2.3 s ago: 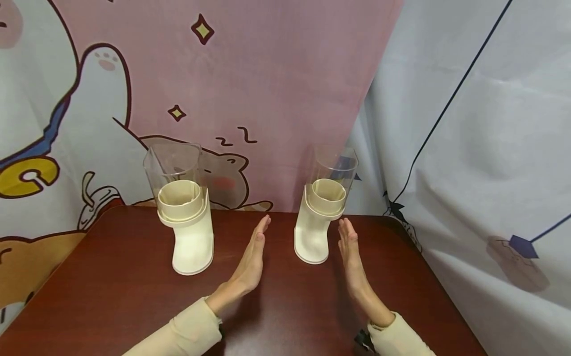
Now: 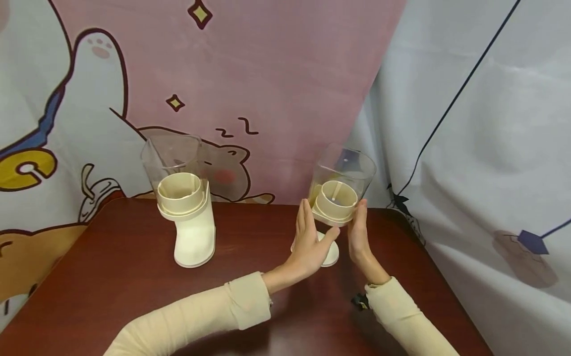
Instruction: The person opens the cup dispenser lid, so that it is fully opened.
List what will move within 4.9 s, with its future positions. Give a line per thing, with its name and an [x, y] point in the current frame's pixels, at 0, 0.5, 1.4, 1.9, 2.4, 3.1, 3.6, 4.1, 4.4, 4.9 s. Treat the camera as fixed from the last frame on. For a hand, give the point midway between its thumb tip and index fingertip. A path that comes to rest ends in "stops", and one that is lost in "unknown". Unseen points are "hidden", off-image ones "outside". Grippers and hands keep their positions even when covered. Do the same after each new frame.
cream cup dispenser base: [327, 220] [323, 222] [326, 223] [323, 227] [313, 243] [295, 272] stops
clear plastic dispenser lid: [343, 179] [342, 178] [344, 177] [340, 183] [331, 195] [311, 223] [306, 225] [305, 224] stops
left hand: [326, 211] [313, 182] [328, 194] [323, 202] [312, 217] [291, 245] [286, 250] [287, 251] [286, 254] [282, 255]
right hand: [362, 195] [366, 195] [368, 160] [361, 174] [352, 190] [335, 217] [330, 220] [333, 217] [326, 217] [324, 212]

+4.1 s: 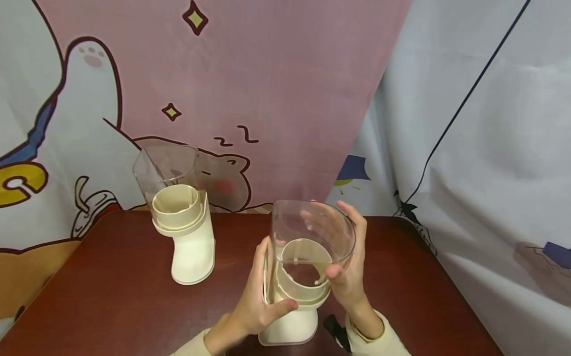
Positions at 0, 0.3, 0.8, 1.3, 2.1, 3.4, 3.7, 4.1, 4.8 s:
clear plastic dispenser lid: [311, 241] [308, 240] [309, 236] [309, 236] [308, 236] [312, 236] [310, 246] [311, 243] [385, 209]
right hand: [342, 233] [334, 231] [331, 226] [333, 228] [330, 231] [338, 234] [334, 247] [337, 241] [435, 211]

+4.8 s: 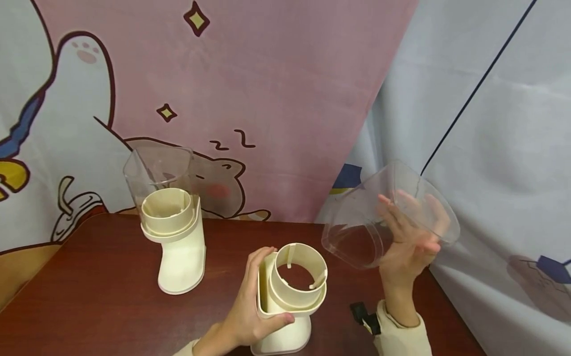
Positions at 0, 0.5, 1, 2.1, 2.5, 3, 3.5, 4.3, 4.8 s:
clear plastic dispenser lid: [388, 218] [401, 210] [378, 220] [375, 236] stops
right hand: [436, 221] [426, 199] [400, 208] [392, 223] [392, 225] [398, 200] [313, 223] [294, 245] [298, 248]

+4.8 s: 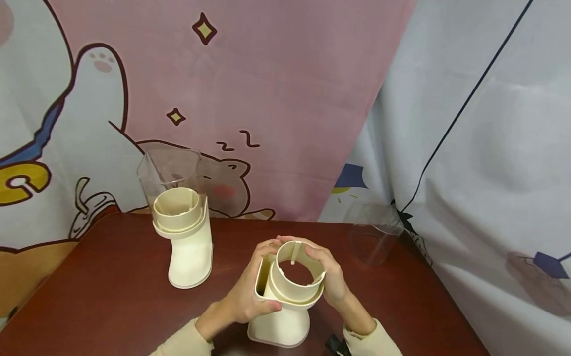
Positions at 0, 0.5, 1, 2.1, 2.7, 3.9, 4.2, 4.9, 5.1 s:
cream cup dispenser base: [288, 296] [286, 296] [287, 297] [285, 291] [306, 274] [331, 227] stops
left hand: [287, 277] [282, 270] [270, 265] [278, 237] [303, 223] [331, 187] [331, 187] [326, 183] [318, 185]
right hand: [299, 244] [305, 244] [287, 232] [310, 234] [331, 222] [354, 192] [354, 192] [358, 189] [367, 191]

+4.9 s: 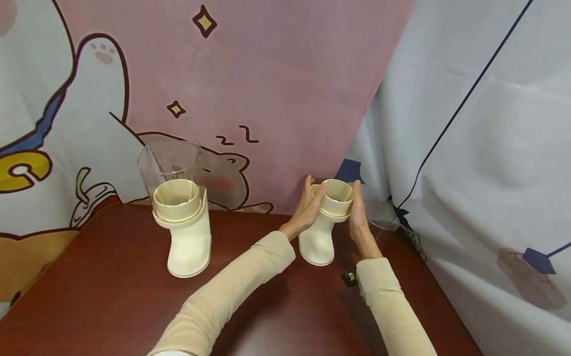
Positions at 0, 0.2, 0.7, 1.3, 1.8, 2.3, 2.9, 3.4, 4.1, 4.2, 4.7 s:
left hand: [324, 179] [316, 181] [301, 203] [288, 237] [255, 254] [202, 259] [134, 259] [122, 214] [156, 192] [158, 192] [159, 220]
right hand: [355, 185] [364, 187] [382, 212] [386, 240] [343, 245] [306, 236] [260, 223] [231, 196] [211, 188] [211, 188] [223, 181]

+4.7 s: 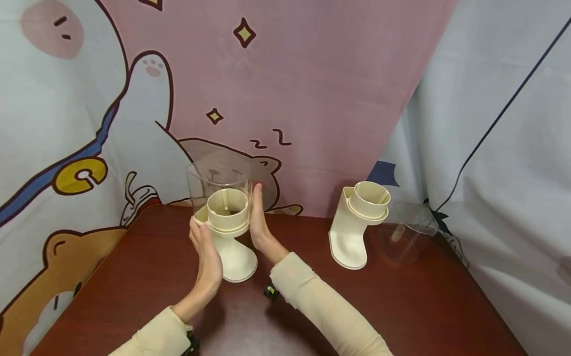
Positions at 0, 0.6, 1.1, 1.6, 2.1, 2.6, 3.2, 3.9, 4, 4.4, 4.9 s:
cream cup dispenser with clear lid: [223, 217] [226, 216] [231, 217] [240, 217] [251, 222] [284, 246] [325, 273] [330, 272] stops
left hand: [201, 220] [200, 191] [212, 200] [234, 202] [243, 207] [275, 231] [311, 261] [315, 275] stops
right hand: [258, 183] [267, 203] [257, 202] [250, 194] [262, 202] [298, 227] [344, 259] [361, 237] stops

